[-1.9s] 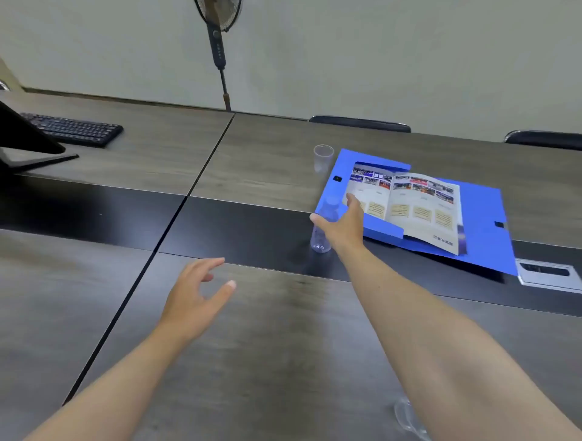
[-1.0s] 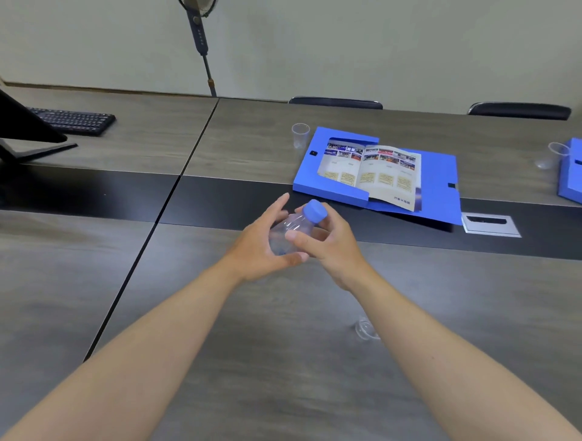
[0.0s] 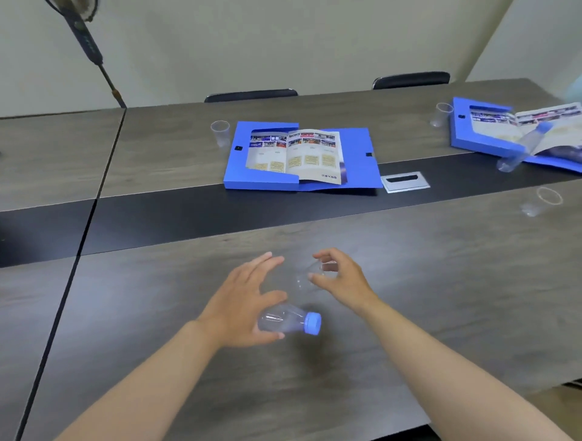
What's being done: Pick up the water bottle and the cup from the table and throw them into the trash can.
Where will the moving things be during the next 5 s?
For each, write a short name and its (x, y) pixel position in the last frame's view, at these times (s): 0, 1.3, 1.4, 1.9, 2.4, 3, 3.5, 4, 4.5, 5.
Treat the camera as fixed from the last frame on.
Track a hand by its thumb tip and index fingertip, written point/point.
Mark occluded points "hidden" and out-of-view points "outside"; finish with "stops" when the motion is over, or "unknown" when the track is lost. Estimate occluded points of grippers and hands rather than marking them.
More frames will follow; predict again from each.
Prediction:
clear water bottle with blue cap: (284, 319) outside outside (574, 276) (521, 226) (552, 233) (580, 209) outside (561, 177) (548, 202)
clear plastic cup: (312, 275) outside outside (560, 242) (507, 203) (536, 209) (565, 181) (572, 175) (552, 162) (539, 185)
clear plastic cup: (542, 201) (542, 201) (542, 201) (542, 201) (542, 201) (538, 198) outside outside (544, 160) (530, 183)
left hand: (283, 335)/(281, 301) outside outside outside/(559, 273) (538, 240)/(508, 227) (565, 243)/(538, 234) outside/(565, 206) outside/(573, 197) outside/(552, 177) (566, 204)/(535, 195)
right hand: (309, 276)/(313, 259) outside outside outside outside (540, 202)/(528, 191) outside outside/(577, 150) (549, 149)/(561, 127) (531, 151)/(537, 137)

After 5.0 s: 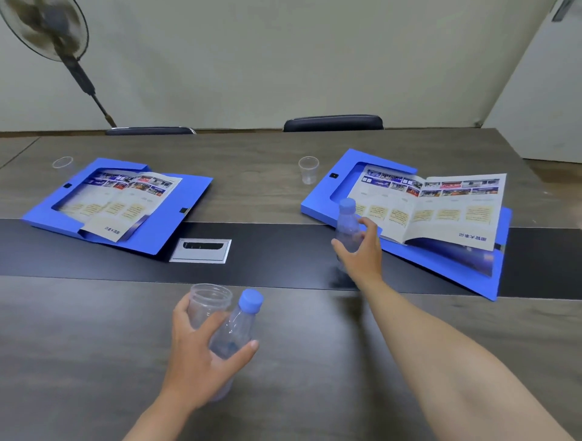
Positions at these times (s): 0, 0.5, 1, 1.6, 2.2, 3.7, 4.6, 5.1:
clear water bottle with blue cap: (232, 338) (217, 334) outside hidden hidden outside (580, 45) (493, 32)
clear water bottle with blue cap: (347, 233) (389, 301) outside hidden hidden outside outside (522, 15)
clear plastic cup: (207, 308) (197, 289) outside hidden hidden outside (569, 31) (485, 20)
clear plastic cup: (209, 301) (202, 281) (377, 432) hidden hidden outside (571, 26) (487, 16)
left hand: (254, 350)/(239, 319) (236, 364)/(229, 323) outside unknown
right hand: (334, 242)/(355, 222) (362, 322)/(401, 287) outside unknown

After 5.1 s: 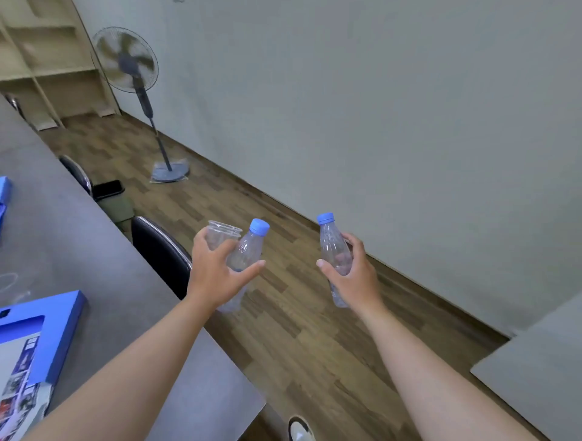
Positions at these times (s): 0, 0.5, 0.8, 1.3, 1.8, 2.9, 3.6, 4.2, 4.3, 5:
clear water bottle with blue cap: (243, 260) (206, 202) (162, 204) (129, 194) (54, 212) (25, 242) (41, 254) (61, 261) (61, 260) (47, 243)
clear water bottle with blue cap: (336, 256) (264, 174) (204, 170) (166, 147) (84, 160) outside stops
clear plastic cup: (221, 237) (183, 189) (134, 197) (101, 190) (26, 215) (4, 249) (16, 267) (37, 276) (33, 275) (17, 255)
clear plastic cup: (223, 233) (184, 185) (133, 193) (99, 187) (22, 213) outside (10, 268) (31, 276) (27, 276) (12, 255)
clear plastic cup: (11, 287) (11, 287) (11, 287) (11, 287) (11, 287) (11, 287) (11, 287) (4, 293) outside (6, 246)
left hand: (261, 264)/(242, 251) (221, 198)/(205, 198) (178, 197)/(158, 204) (144, 183)/(122, 200) (68, 200)/(49, 218) (24, 234)/(19, 249) (48, 244)/(32, 263) (71, 252)/(58, 269) (71, 252)/(58, 268) (50, 238)/(32, 254)
right hand: (317, 262)/(337, 235) (254, 183)/(262, 163) (198, 181)/(198, 162) (161, 158)/(153, 143) (82, 170)/(68, 159) (13, 248)/outside (56, 247)/(33, 244) (15, 285)/outside (7, 281)/outside (9, 232)/outside

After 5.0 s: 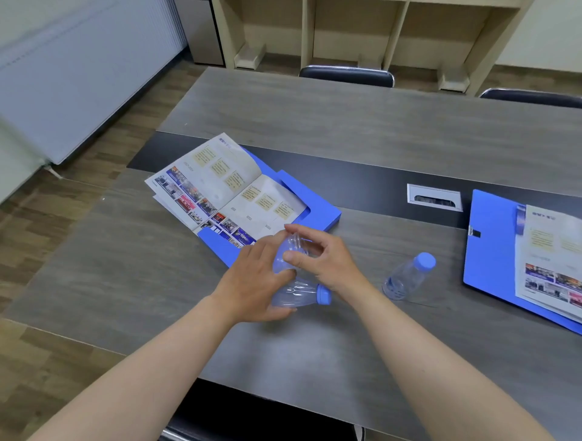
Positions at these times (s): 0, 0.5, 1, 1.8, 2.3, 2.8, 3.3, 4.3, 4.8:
clear water bottle with blue cap: (296, 294) (315, 280) (334, 288) (369, 272) outside outside outside outside outside
clear water bottle with blue cap: (407, 277) (407, 277) (410, 277) (462, 316) outside hidden outside outside outside
clear plastic cup: (286, 257) (305, 244) (321, 254) (353, 237) outside outside outside outside outside
clear plastic cup: (290, 255) (309, 241) (326, 252) (356, 234) outside outside outside outside outside
clear plastic cup: (296, 252) (314, 239) (331, 250) (359, 232) outside outside outside outside outside
left hand: (296, 300)/(288, 272) (320, 295)/(318, 261) (340, 305)/(333, 274) (377, 297)/(365, 264) outside outside outside outside outside
right hand: (282, 254)/(285, 226) (368, 280)/(382, 265) (388, 290)/(421, 260) (438, 306)/(483, 285) outside unknown

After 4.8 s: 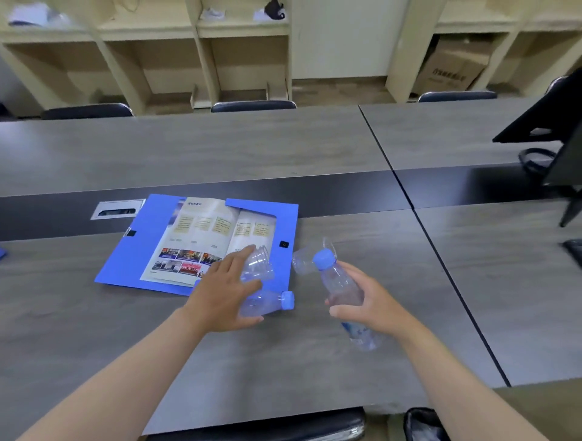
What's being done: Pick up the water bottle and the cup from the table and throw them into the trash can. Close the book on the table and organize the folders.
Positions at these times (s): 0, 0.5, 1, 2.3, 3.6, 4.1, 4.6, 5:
clear water bottle with blue cap: (261, 303) (288, 306) (328, 321) outside outside outside hidden hidden
clear water bottle with blue cap: (346, 298) (335, 315) (380, 324) outside hidden hidden hidden hidden
clear plastic cup: (255, 266) (288, 269) (330, 280) (509, 440) outside outside hidden hidden
clear plastic cup: (258, 265) (292, 267) (334, 278) (512, 436) outside outside hidden hidden
clear plastic cup: (263, 263) (296, 265) (339, 277) (516, 433) outside outside hidden hidden
clear plastic cup: (312, 258) (307, 264) (347, 279) (519, 429) outside outside hidden hidden
left hand: (261, 317)/(250, 295) (287, 316)/(283, 291) (324, 333)/(321, 304) outside outside/(519, 439) outside/(567, 408) (439, 334)/(418, 291) (167, 355)/(147, 309)
right hand: (329, 309)/(323, 263) (323, 323)/(307, 286) (367, 324)/(351, 288) outside outside outside (519, 340)/(539, 316) (299, 306)/(316, 273)

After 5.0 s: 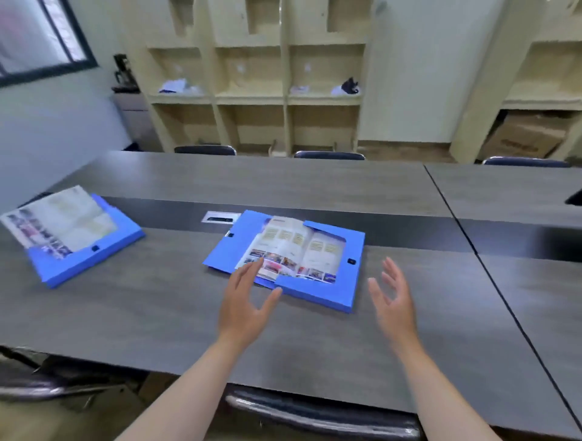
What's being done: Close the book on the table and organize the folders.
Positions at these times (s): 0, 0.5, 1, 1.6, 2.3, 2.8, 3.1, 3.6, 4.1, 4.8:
white illustrated booklet: (293, 252) (293, 252) (293, 252) (293, 252) (266, 246) (260, 236) (260, 250) (263, 252) (251, 261) (306, 263)
blue box folder: (287, 259) (287, 259) (287, 259) (282, 250) (272, 261) stops
left hand: (278, 289)/(264, 262) (133, 287)/(123, 264) (220, 250)/(215, 243) (245, 256)/(235, 247) (222, 244)/(226, 236) (242, 251)/(260, 228) (266, 281)/(277, 262) (248, 258)/(232, 241) (236, 273)/(226, 247) (294, 280)/(286, 253)
right hand: (370, 281)/(385, 258) (249, 251)/(264, 229) (309, 268)/(327, 259) (327, 279)/(350, 271) (324, 284)/(342, 272) stops

